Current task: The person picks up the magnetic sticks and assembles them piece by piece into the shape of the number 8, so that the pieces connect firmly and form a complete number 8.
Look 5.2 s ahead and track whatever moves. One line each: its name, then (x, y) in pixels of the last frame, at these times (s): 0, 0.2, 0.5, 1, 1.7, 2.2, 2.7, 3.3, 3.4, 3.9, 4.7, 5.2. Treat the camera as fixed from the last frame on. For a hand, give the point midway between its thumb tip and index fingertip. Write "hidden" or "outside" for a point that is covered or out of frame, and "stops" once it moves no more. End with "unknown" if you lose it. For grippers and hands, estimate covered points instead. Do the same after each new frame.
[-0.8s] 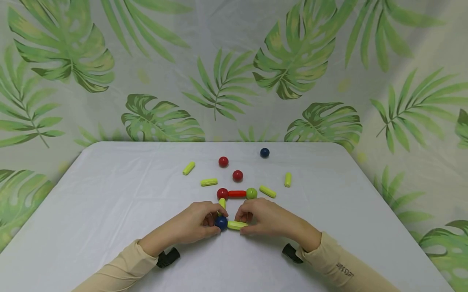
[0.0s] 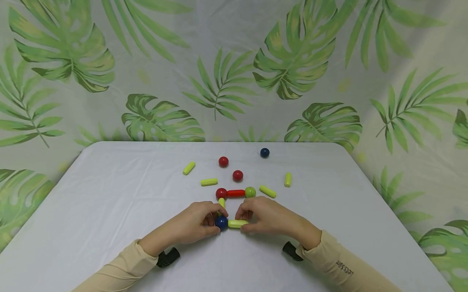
yellow-green magnetic stick: (209, 182) (209, 182) (209, 182) (209, 182) (209, 182) (208, 181) (207, 183) (212, 183) (212, 183) (213, 181) (230, 176) (243, 186)
right hand: (243, 225) (243, 224) (241, 211) (230, 185) (214, 180) (213, 182) (211, 185) (214, 186) (214, 186) (215, 182) (232, 177) (244, 185)

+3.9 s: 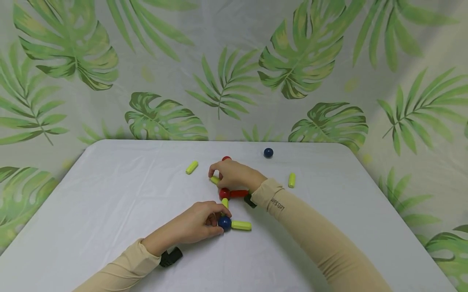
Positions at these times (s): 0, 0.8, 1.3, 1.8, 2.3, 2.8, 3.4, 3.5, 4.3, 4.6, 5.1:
yellow-green magnetic stick: (216, 181) (233, 176) (247, 186) (256, 200) (259, 210) (265, 213) stops
right hand: (218, 182) (235, 177) (248, 185) (257, 197) (260, 206) (265, 210) (265, 210) (265, 210) (268, 201) (271, 185) (273, 159)

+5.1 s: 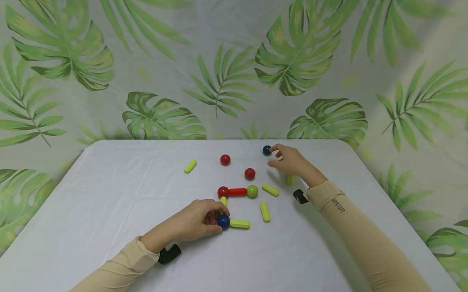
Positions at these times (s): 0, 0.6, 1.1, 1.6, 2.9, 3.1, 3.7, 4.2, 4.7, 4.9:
dark blue magnetic ball: (267, 150) (267, 150) (267, 151) (269, 156) (263, 179) (261, 188) (254, 211) (253, 218) stops
right hand: (271, 157) (270, 150) (268, 152) (271, 156) (267, 180) (265, 189) (258, 212) (256, 218) stops

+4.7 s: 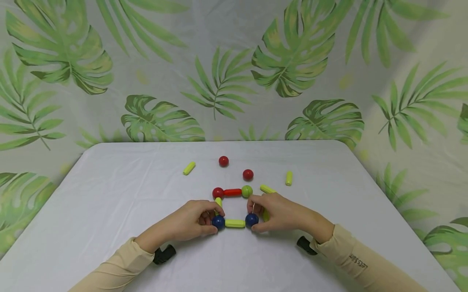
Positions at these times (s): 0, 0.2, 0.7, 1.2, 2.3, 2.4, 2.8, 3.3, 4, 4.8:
yellow-green magnetic stick: (265, 215) (265, 215) (265, 215) (265, 215) (266, 213) (266, 213) (265, 213) (262, 209) (250, 206) (249, 206)
left hand: (224, 223) (224, 223) (225, 222) (222, 202) (223, 197) stops
right hand: (255, 221) (255, 222) (255, 222) (261, 209) (267, 205) (267, 205) (265, 207) (263, 204) (253, 201) (253, 200)

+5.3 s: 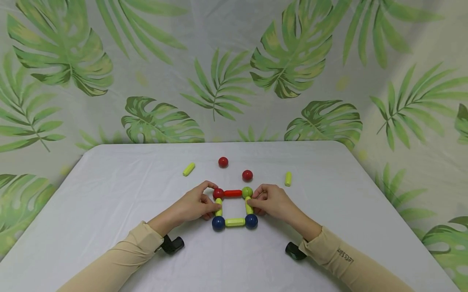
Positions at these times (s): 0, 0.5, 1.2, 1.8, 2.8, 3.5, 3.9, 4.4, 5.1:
yellow-green magnetic stick: (266, 190) (266, 190) (266, 190) (266, 190) (266, 190) (267, 190) (268, 193) (266, 198) (242, 223)
left hand: (223, 198) (223, 198) (224, 198) (224, 215) stops
right hand: (254, 201) (254, 202) (254, 202) (254, 203) (272, 189) (270, 192) (272, 194) (270, 201) (247, 225)

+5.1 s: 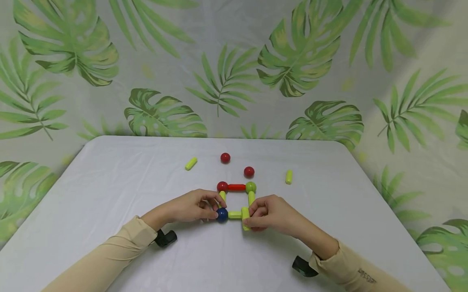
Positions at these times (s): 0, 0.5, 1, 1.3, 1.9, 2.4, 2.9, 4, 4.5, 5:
yellow-green magnetic stick: (246, 219) (230, 227) (222, 231) stops
left hand: (224, 211) (224, 211) (224, 211) (224, 211) (224, 212) (224, 212) (224, 211) (219, 183) (222, 158) (229, 154)
right hand: (250, 220) (234, 228) (226, 232) (225, 232) (224, 233) (225, 233) (232, 226) (235, 214) (231, 214) (226, 214)

